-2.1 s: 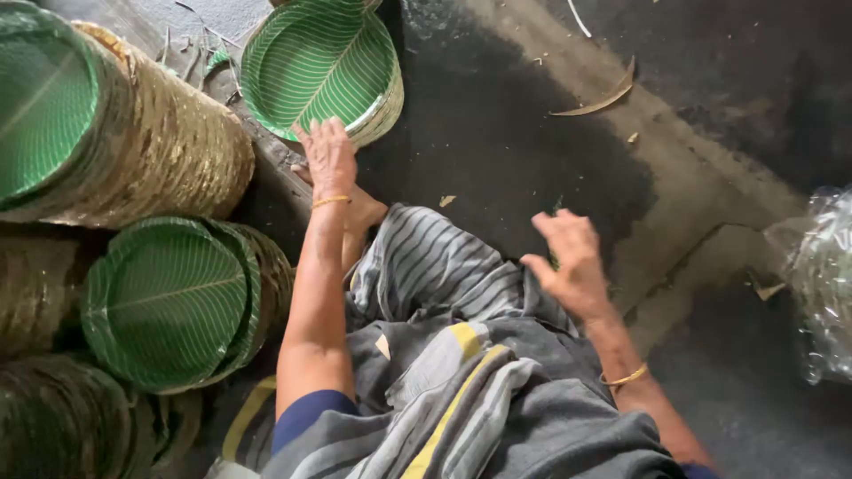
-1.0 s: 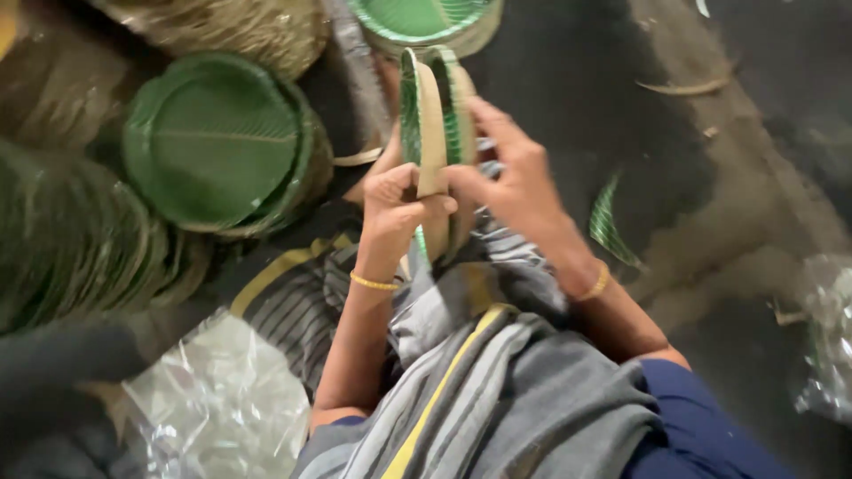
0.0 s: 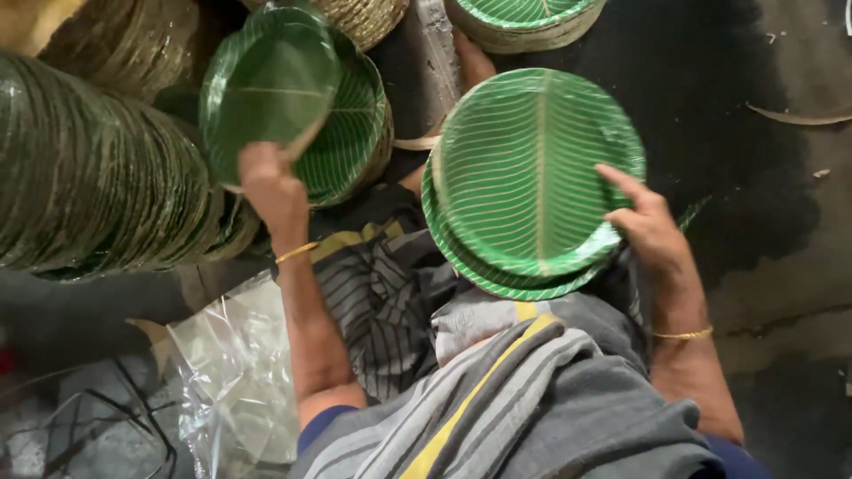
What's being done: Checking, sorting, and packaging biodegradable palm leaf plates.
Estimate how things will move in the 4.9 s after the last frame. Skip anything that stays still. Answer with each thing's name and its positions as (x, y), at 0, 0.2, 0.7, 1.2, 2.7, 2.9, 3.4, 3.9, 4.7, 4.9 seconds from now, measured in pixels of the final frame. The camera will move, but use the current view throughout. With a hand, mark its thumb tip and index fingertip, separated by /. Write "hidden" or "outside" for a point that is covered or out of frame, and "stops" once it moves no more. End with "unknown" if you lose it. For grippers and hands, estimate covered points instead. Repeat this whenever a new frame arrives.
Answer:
stack of green leaf-pattern plates: (522, 200) (526, 182) (557, 148) (564, 158) (579, 183) (606, 195) (637, 200) (632, 204) (630, 204) (621, 203)
green leaf-pattern plate: (541, 173) (525, 180) hidden hidden hidden hidden hidden hidden hidden hidden
green leaf-pattern plate: (270, 96) (282, 73) (559, 145) (567, 156) (581, 182) (608, 195) (639, 200) (633, 204) (631, 204) (623, 203)
left hand: (287, 166)/(290, 157) (266, 144)/(271, 158) (545, 246)/(520, 236) (579, 201)/(576, 128) (591, 185)/(583, 132) (562, 69)/(565, 56) outside (524, 22)/(524, 19) (548, 32)/(546, 21) outside
right hand: (616, 216)/(607, 164) (603, 217)/(598, 163) (646, 168)/(643, 139) (645, 133)/(637, 133) (642, 221)/(677, 186) (639, 247)/(667, 214) (642, 267)/(670, 232) (642, 267)/(660, 236) (637, 268)/(657, 237) (633, 266)/(652, 234)

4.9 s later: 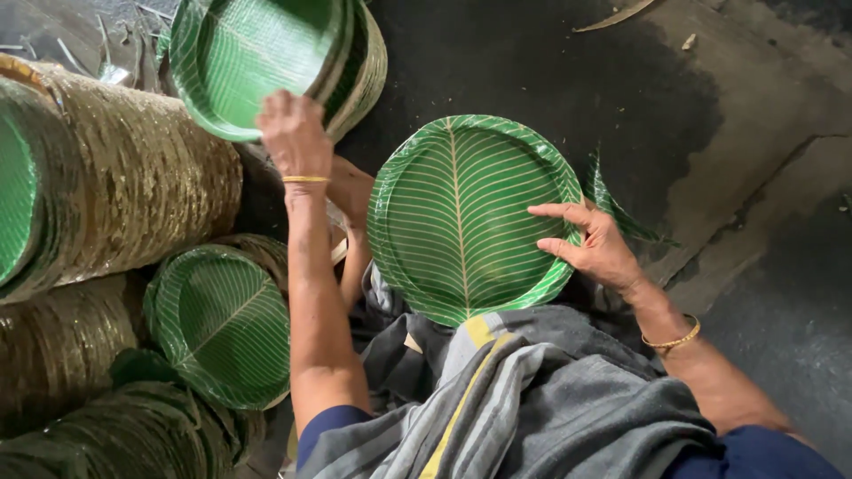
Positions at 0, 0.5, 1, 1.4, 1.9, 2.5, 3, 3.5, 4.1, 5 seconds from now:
stack of green leaf-pattern plates: (474, 220) (474, 221) (445, 227) (408, 261) (398, 259) (402, 261) (396, 265) (416, 251) (475, 207) (509, 191)
green leaf-pattern plate: (474, 220) (458, 220) (439, 221) (399, 260) (389, 258) (392, 260) (387, 264) (407, 249) (474, 212) hidden
bunch of green leaf-pattern plates: (260, 56) (441, 222) (396, 266) (370, 306) (362, 319) (364, 316) (358, 324) (364, 318) (374, 260) (508, 192)
left hand: (311, 111)/(303, 103) (500, 310)/(508, 278) (486, 340)/(461, 306) (422, 325)/(411, 314) (388, 343)/(384, 335) (410, 331)/(405, 329) (411, 339)/(400, 328) (391, 350)/(381, 335) (433, 315)/(416, 300) (444, 229)/(431, 228)
right hand: (540, 247)/(534, 211) (531, 223)/(529, 206) (477, 257)/(441, 228) (424, 343)/(399, 266) (425, 358)/(394, 275) (428, 349)/(402, 279) (427, 356)/(398, 285) (444, 321)/(419, 268) (535, 193)/(510, 142) (465, 254)/(464, 180)

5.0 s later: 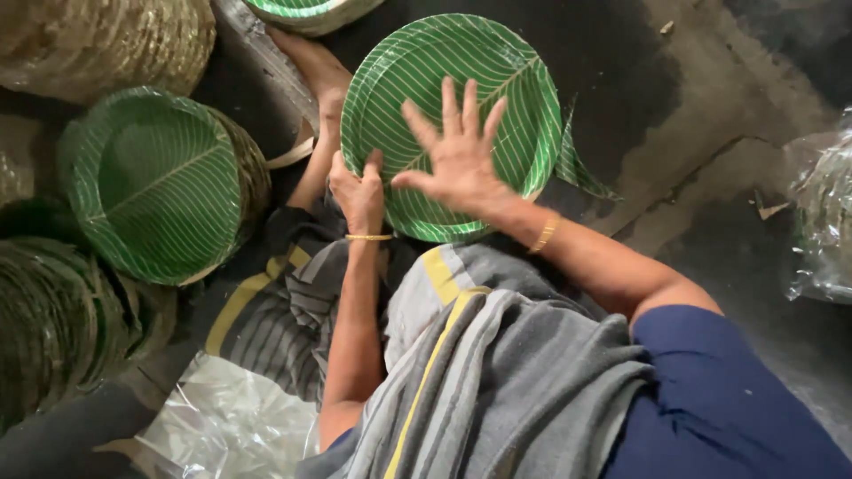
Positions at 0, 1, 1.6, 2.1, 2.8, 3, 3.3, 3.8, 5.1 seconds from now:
stack of green leaf-pattern plates: (450, 129) (432, 131) (451, 159) (404, 178) (381, 189) stops
bunch of green leaf-pattern plates: (450, 126) (431, 128) hidden hidden hidden hidden hidden hidden hidden
clear plastic bag: hidden hidden hidden outside outside outside (255, 416) (248, 386) (214, 402)
left hand: (375, 153)/(362, 150) (357, 100)/(351, 105) (391, 121)/(385, 135) (298, 272)/(296, 259) outside/(246, 476) (274, 414)/(265, 406) (321, 360)/(281, 356) (312, 345)/(290, 343) (280, 328)/(269, 326)
right hand: (393, 183)/(408, 102) (383, 218)/(382, 127) (419, 259)/(380, 197) (390, 239)/(366, 159) (313, 336)/(293, 319) (282, 389)/(271, 377) (291, 341)/(294, 334) (287, 345)/(295, 342) (250, 324)/(267, 323)

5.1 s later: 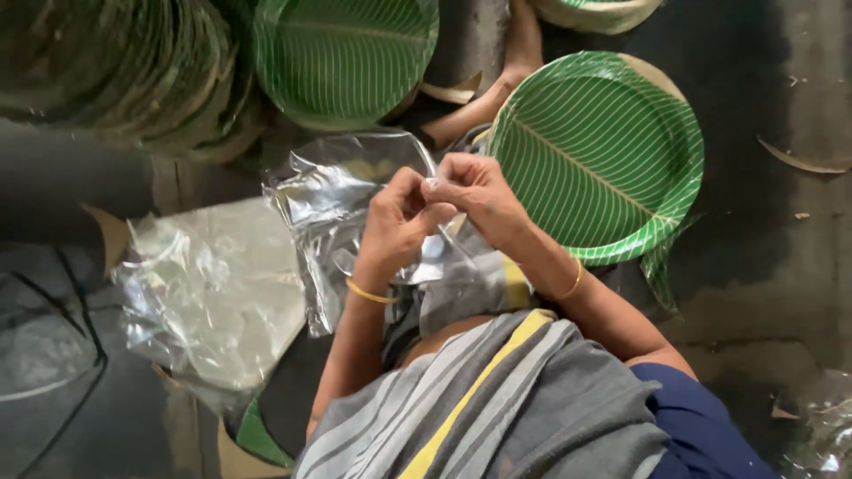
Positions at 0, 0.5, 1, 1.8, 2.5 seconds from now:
stack of green leaf-pattern plates: (595, 157) (595, 157) (595, 157) (595, 157) (585, 190)
clear plastic bag: (366, 220) (464, 178) (583, 172) (672, 7) (601, 41)
left hand: (444, 206)/(434, 197) (409, 105)/(408, 76) (456, 150)/(502, 119) outside (490, 115)/(499, 101)
right hand: (430, 182)/(443, 193) (529, 178)/(597, 80) (639, 161)/(617, 162) (758, 72)/(810, 43) (676, 159)/(681, 135)

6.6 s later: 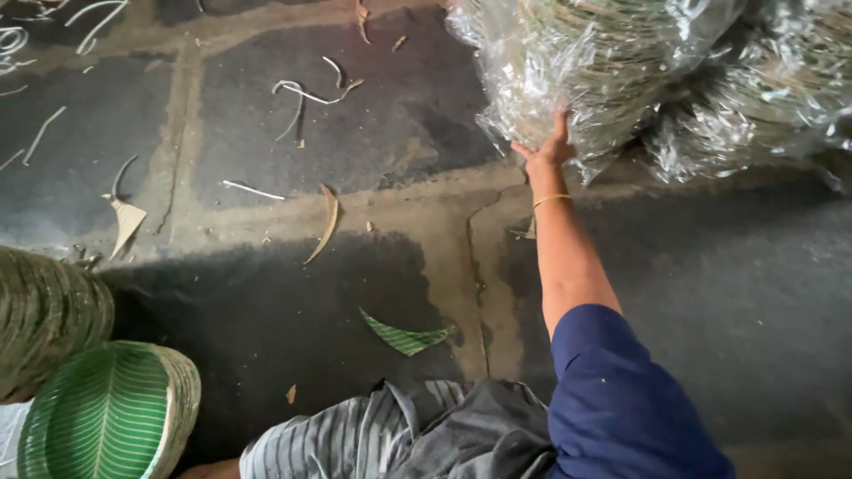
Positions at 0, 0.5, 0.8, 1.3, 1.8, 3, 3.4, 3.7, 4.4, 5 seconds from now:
stack of green leaf-pattern plates: (586, 67) (555, 84) hidden hidden hidden hidden hidden hidden hidden hidden
clear plastic bag: (572, 80) (554, 92) hidden hidden hidden hidden hidden hidden hidden hidden
small stack of green leaf-pattern plates: (100, 423) (100, 423) (100, 423) (83, 412) outside (278, 444) (319, 359) (324, 361) outside outside
right hand: (563, 106)/(566, 125) (574, 110)/(578, 116) (478, 207)/(456, 224) (368, 343)/(348, 354) (291, 420)/(252, 399) (375, 358)/(341, 344) (400, 319)/(380, 296) (401, 329)/(383, 287) (299, 387)/(270, 390) (297, 407)/(240, 386)

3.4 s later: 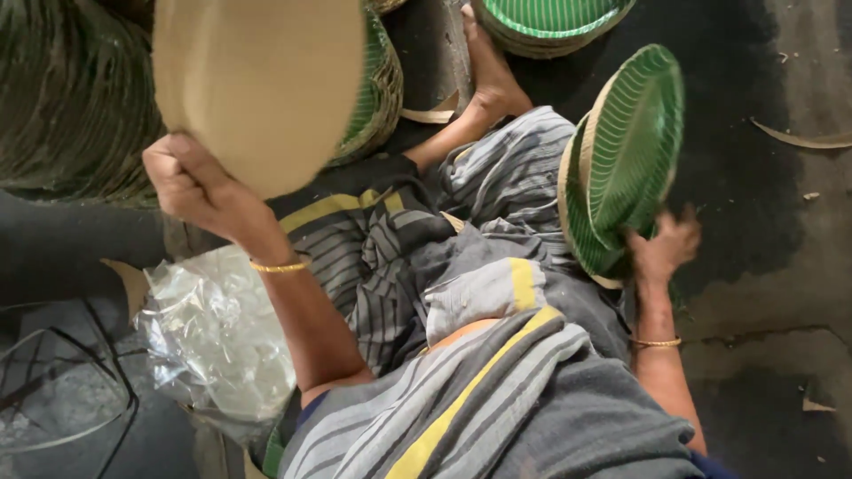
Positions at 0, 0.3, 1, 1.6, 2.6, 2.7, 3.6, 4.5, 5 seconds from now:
small stack of green leaf-pattern plates: (622, 162) (624, 171) (509, 184) (605, 137) (714, 139) (707, 133) (739, 189) (738, 193) (761, 193)
green plates with tan underside: (260, 80) (306, 103) (286, 214) (464, 99) (649, 135) (637, 130) (721, 189) (726, 193) (747, 193)
few green leaf-pattern plates: (556, 11) (556, 11) (556, 11) hidden hidden hidden outside outside outside
left hand: (175, 135)/(202, 162) (208, 161)/(232, 182) (357, 214)/(359, 199) (418, 181)/(396, 194) (634, 208)/(633, 129) (642, 170)/(617, 106) (558, 39)/(558, 26) outside outside
right hand: (626, 230)/(658, 204) (625, 237)/(668, 206) (618, 158)/(619, 126) (619, 171)/(650, 96) (673, 151)/(689, 135) (661, 172)/(682, 156) (653, 264)/(672, 244) (663, 271)/(679, 250) (673, 269)/(690, 245)

